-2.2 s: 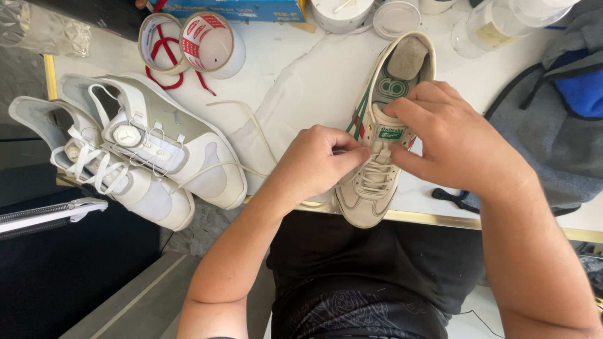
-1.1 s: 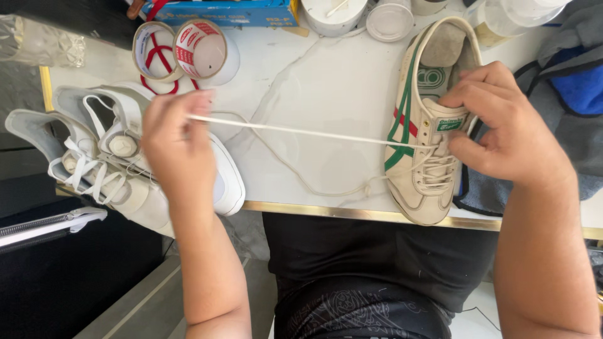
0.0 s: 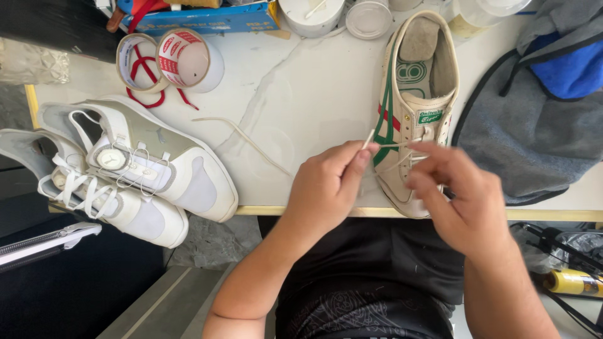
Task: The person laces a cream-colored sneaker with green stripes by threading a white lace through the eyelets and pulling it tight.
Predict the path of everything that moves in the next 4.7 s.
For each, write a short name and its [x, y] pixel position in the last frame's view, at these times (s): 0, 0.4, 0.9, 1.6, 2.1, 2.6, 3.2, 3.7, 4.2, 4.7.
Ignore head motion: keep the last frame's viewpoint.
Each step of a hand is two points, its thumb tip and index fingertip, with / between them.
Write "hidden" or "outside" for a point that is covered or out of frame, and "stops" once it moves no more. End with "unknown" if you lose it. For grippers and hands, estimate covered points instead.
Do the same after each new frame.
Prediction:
cream sneaker with green stripes: [416, 115] [416, 115] [418, 115] [420, 114] [418, 117] [421, 115] [428, 113] [427, 119] [431, 115] [425, 114]
white shoelace: [399, 151] [407, 155] [409, 158] [408, 158] [407, 157] [430, 145] [433, 154] [432, 146] [431, 142] [427, 142]
left hand: [364, 153]/[373, 147] [393, 157]/[385, 161] [397, 147]/[387, 155] [405, 129]/[419, 95] [394, 129]/[405, 127] [423, 151]/[416, 133] [451, 123]/[455, 108] [429, 126]/[420, 119] [432, 138]/[439, 116] [405, 167]/[407, 162]
right hand: [409, 175]/[408, 147] [419, 158]/[424, 152] [419, 146]/[418, 135] [419, 140]/[424, 137] [418, 142]/[419, 131] [564, 116]/[573, 108] [444, 126]/[446, 122] [545, 122]/[519, 114] [582, 91]/[549, 90] [560, 86]/[530, 85]

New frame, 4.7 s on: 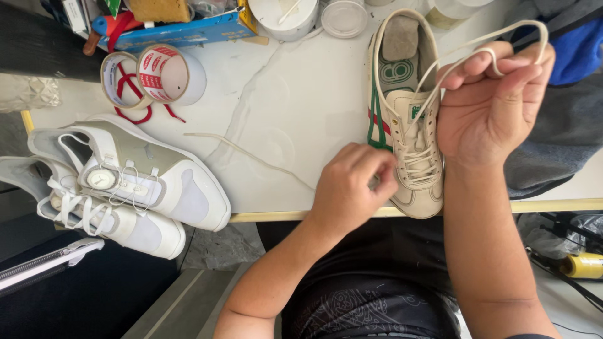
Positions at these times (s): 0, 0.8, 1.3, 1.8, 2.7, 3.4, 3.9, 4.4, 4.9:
cream sneaker with green stripes: [407, 115] [408, 123] [385, 143] [344, 164] [344, 164] [342, 153] [350, 152] stops
white shoelace: [415, 141] [415, 156] [390, 159] [373, 140] [370, 171] [370, 180] [374, 179] [376, 181] [377, 189]
left hand: [392, 169]/[392, 164] [394, 120]/[395, 123] [405, 153]/[401, 136] [285, 75]/[295, 67] [250, 154]/[249, 137] [346, 200]/[352, 187] [364, 181]/[362, 169] [363, 171]/[357, 166] [358, 159]/[358, 154]
right hand: [545, 76]/[514, 77] [502, 60]/[496, 56] [496, 28]/[478, 49] [394, 145]/[421, 94] [395, 151]/[402, 124] [373, 151]/[356, 113] [373, 159]/[360, 122] [379, 167]/[351, 121] [383, 167]/[351, 120]

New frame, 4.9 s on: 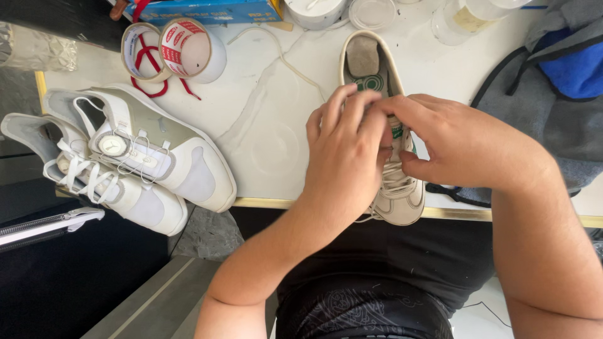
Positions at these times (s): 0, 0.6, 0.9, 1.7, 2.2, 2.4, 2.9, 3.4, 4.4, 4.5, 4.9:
cream sneaker with green stripes: [384, 128] [382, 134] [382, 130] [354, 121] [351, 119] [357, 119] [351, 122] [349, 122] [348, 120] stops
white shoelace: [396, 177] [388, 171] [388, 169] [376, 155] [368, 147] [365, 144] [363, 149] [359, 154] [361, 152] stops
left hand: [379, 146]/[381, 139] [384, 163]/[384, 111] [388, 165]/[385, 115] [370, 110]/[366, 104] [366, 103]/[360, 96] [367, 101]/[361, 95] [365, 103]/[360, 97] [356, 121]/[355, 102] [354, 121]/[354, 103] [355, 120]/[351, 104] [349, 117]/[349, 112]
right hand: [402, 157]/[375, 106] [399, 157]/[394, 132] [398, 158]/[391, 143] unknown

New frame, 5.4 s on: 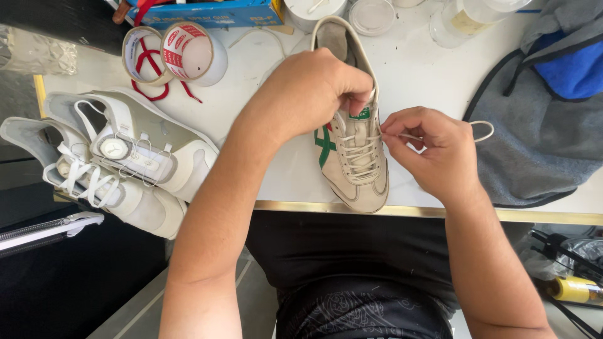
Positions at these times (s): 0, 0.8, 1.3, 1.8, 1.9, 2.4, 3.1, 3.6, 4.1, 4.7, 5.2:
cream sneaker with green stripes: [352, 119] [355, 117] [358, 118] [360, 119] [363, 121] [373, 126] [378, 126] [377, 131] [378, 130] stops
white shoelace: [363, 149] [365, 155] [361, 159] [334, 127] [335, 129] [345, 142] [380, 168] [378, 167] [374, 158] [382, 183] [380, 178]
left hand: [336, 103]/[350, 109] [366, 130]/[364, 120] [358, 120]/[351, 126] [46, 60]/[39, 64] [74, 74]/[71, 78] [7, 59]/[21, 64] [384, 159]/[376, 147] [381, 156]/[367, 144] [340, 156]/[322, 152] [280, 188]/[278, 186] [264, 173]/[285, 159]
right hand: [386, 136]/[390, 132] [379, 133]/[390, 126] [383, 120]/[373, 99] [403, 123]/[400, 123] [401, 128]/[397, 127] [408, 128]/[404, 129] [396, 125]/[390, 118] [382, 125]/[386, 119] [379, 126]/[390, 115] [472, 201]/[469, 195] [480, 200]/[472, 169]

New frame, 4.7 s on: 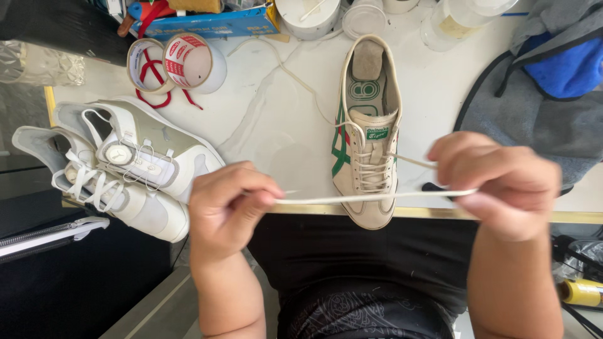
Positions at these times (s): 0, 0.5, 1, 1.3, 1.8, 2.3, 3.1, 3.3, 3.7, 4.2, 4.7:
white shoelace: [374, 184] [374, 180] [379, 158] [378, 159] [375, 169] stops
left hand: [274, 191]/[273, 190] [260, 178]/[280, 164] [377, 193]/[385, 173] [394, 201]/[391, 182] [376, 145]/[370, 122] [376, 144]/[381, 130] [383, 135]/[381, 132] [384, 135]/[383, 130] [386, 135]/[385, 129] [387, 135]/[379, 134] [386, 135]/[379, 135]
right hand: [463, 199]/[461, 193] [474, 198]/[465, 168] [386, 201]/[384, 185] [393, 198]/[396, 192] [386, 148]/[396, 147] [398, 162]/[398, 153] [386, 161]/[395, 159] [390, 152]/[401, 151] [409, 152]/[409, 153] [392, 160]/[408, 160] [396, 150]/[404, 162]

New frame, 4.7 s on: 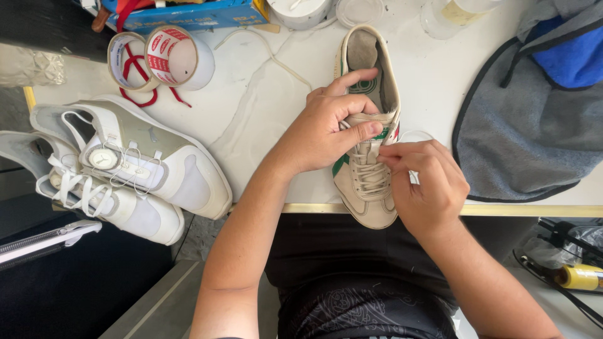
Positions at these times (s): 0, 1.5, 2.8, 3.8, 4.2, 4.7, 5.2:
white shoelace: [372, 167] [361, 166] [345, 174] [319, 148] [330, 147] [313, 209] [350, 168]
left hand: [384, 129]/[376, 129] [351, 180]/[343, 180] outside/[165, 330] [66, 142]/[84, 136] [125, 106]/[142, 98] [289, 259]/[298, 249] [373, 284]/[369, 270]
right hand: [395, 145]/[403, 158] [316, 333]/[291, 322] [362, 142]/[368, 124] [346, 188]/[340, 170] [390, 220]/[387, 215] [327, 196]/[326, 153] [354, 214]/[324, 207]

